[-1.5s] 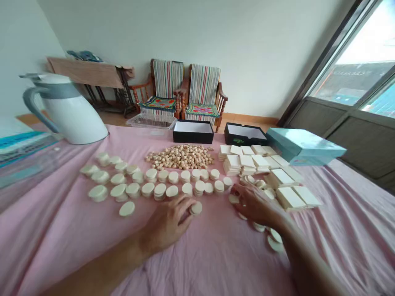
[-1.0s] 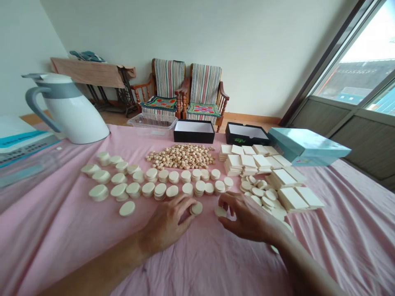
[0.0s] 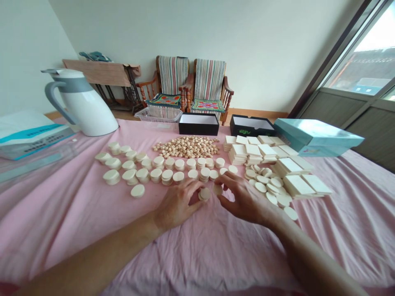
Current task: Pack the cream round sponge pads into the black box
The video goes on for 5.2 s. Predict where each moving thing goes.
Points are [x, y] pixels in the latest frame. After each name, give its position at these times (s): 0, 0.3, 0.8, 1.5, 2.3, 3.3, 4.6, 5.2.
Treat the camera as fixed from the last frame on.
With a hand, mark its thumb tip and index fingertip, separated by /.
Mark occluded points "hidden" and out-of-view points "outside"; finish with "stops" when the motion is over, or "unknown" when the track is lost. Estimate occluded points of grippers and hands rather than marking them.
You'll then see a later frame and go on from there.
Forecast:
cream round sponge pad: [218, 189] [207, 189] [209, 188] [216, 179] [224, 170] [223, 171] hidden hidden
cream round sponge pad: hidden hidden hidden hidden hidden [227, 189] [203, 191] [204, 191]
left hand: [204, 199]/[206, 190] [201, 201]/[205, 187] [200, 201]/[206, 180] [198, 199]/[206, 177] [193, 198]/[203, 181] [193, 197]/[203, 186] [193, 198]/[204, 185] [202, 199]/[206, 186]
right hand: [223, 195]/[218, 190] [212, 196]/[209, 192] [214, 195]/[207, 188] [209, 200]/[201, 191] [231, 175]/[227, 175] [235, 191]/[228, 189] [209, 193]/[201, 185] [225, 177]/[219, 169]

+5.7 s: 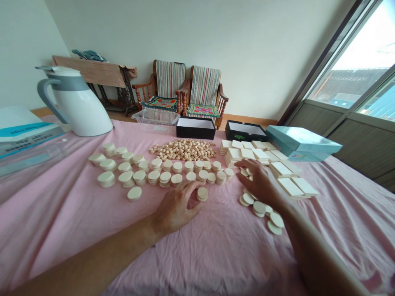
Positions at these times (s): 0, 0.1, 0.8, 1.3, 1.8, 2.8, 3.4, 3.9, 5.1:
cream round sponge pad: [202, 192] [202, 192] [202, 192] [202, 192] [202, 192] [205, 187] [216, 164] hidden hidden
left hand: [199, 203]/[205, 187] [200, 202]/[206, 185] [199, 200]/[206, 189] [197, 202]/[205, 189] [197, 202]/[205, 189] [201, 191]/[196, 198] [193, 188]/[192, 194] [198, 193]/[199, 187] [202, 199]/[206, 188]
right hand: [239, 174]/[234, 168] [245, 174]/[240, 170] [227, 169]/[221, 170] [227, 162]/[224, 162] [221, 160]/[217, 160] [209, 192]/[201, 182] [216, 165]/[217, 161] [248, 171]/[247, 172] [240, 194]/[229, 188]

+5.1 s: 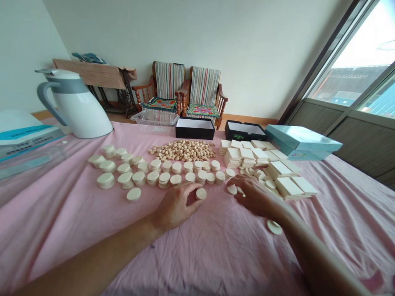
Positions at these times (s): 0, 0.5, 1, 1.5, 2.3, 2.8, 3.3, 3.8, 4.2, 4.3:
cream round sponge pad: [232, 189] [223, 188] [201, 192] [201, 193] [201, 193] [201, 193] hidden hidden hidden hidden
cream round sponge pad: hidden hidden hidden [242, 189] [226, 195] [212, 187] [203, 191] stops
left hand: [202, 199]/[205, 189] [201, 200]/[205, 190] [201, 200]/[206, 189] [200, 201]/[207, 185] [202, 201]/[202, 189] [199, 199]/[203, 192] [201, 198]/[195, 200] [200, 200]/[196, 202] [198, 194]/[189, 201] [197, 194]/[189, 201]
right hand: [239, 194]/[229, 188] [226, 192]/[222, 189] [207, 192]/[205, 186] [248, 192]/[241, 188] [230, 197]/[228, 192] [219, 194]/[209, 186] [220, 194]/[209, 186] [221, 189]/[212, 183] [247, 182]/[246, 180] [247, 182]/[245, 180]

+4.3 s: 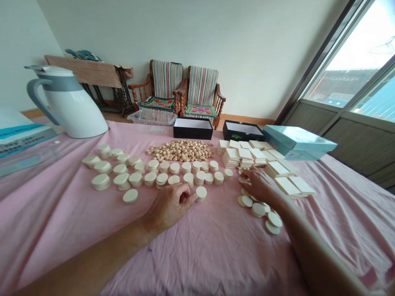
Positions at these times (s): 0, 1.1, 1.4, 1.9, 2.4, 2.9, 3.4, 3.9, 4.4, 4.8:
cream round sponge pad: [244, 180] [227, 196] [217, 188] [201, 190] stops
cream round sponge pad: hidden hidden hidden hidden hidden [246, 194] [241, 198] [222, 197] [222, 199] [214, 193]
left hand: [196, 195]/[188, 202] [188, 198]/[193, 201] stops
right hand: [246, 182]/[244, 181] [235, 200]/[226, 197] [220, 193]/[221, 191] [202, 192]/[209, 193] [247, 193]/[247, 192] [249, 198]/[244, 196] [245, 202]/[239, 201] [232, 199]/[222, 192] [219, 200]/[223, 200] [217, 198]/[211, 190]

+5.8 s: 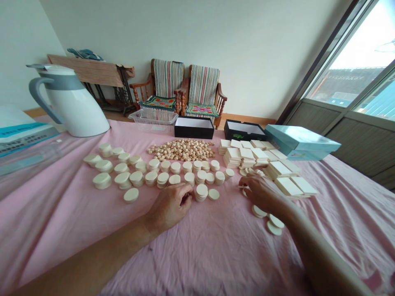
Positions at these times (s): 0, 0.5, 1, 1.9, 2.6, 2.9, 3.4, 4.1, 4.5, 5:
cream round sponge pad: [246, 192] [232, 195] [216, 190] [213, 192] hidden hidden hidden hidden hidden hidden
cream round sponge pad: hidden hidden hidden [247, 194] [215, 192] stops
right hand: [247, 188]/[241, 189] [237, 200]/[232, 194] [222, 196]/[217, 190] [251, 195]/[247, 195] [227, 195]/[211, 193] [226, 195]/[213, 190] [219, 200]/[208, 189] [215, 198]/[212, 190] [228, 183]/[232, 193] [223, 187]/[230, 197]

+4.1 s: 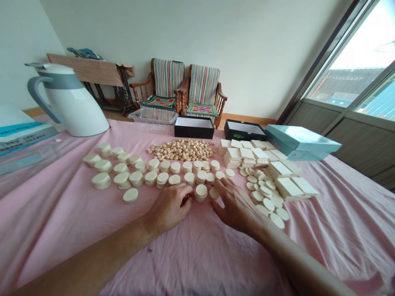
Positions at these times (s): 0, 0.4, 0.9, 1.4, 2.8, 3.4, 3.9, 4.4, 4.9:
left hand: [188, 198]/[191, 202] [188, 196]/[193, 199] [183, 194]/[188, 201] [187, 203]/[188, 213] [189, 205]/[189, 215] [188, 203]/[189, 215] [198, 213]/[199, 225] [200, 215]/[200, 227] [198, 219]/[199, 230]
right hand: [216, 199]/[213, 190] [228, 183]/[233, 193] [223, 187]/[230, 198] [226, 185]/[231, 195] [224, 184]/[226, 192] [226, 183]/[226, 189] [240, 187]/[239, 192] [273, 225]/[263, 199] [252, 199]/[248, 185]

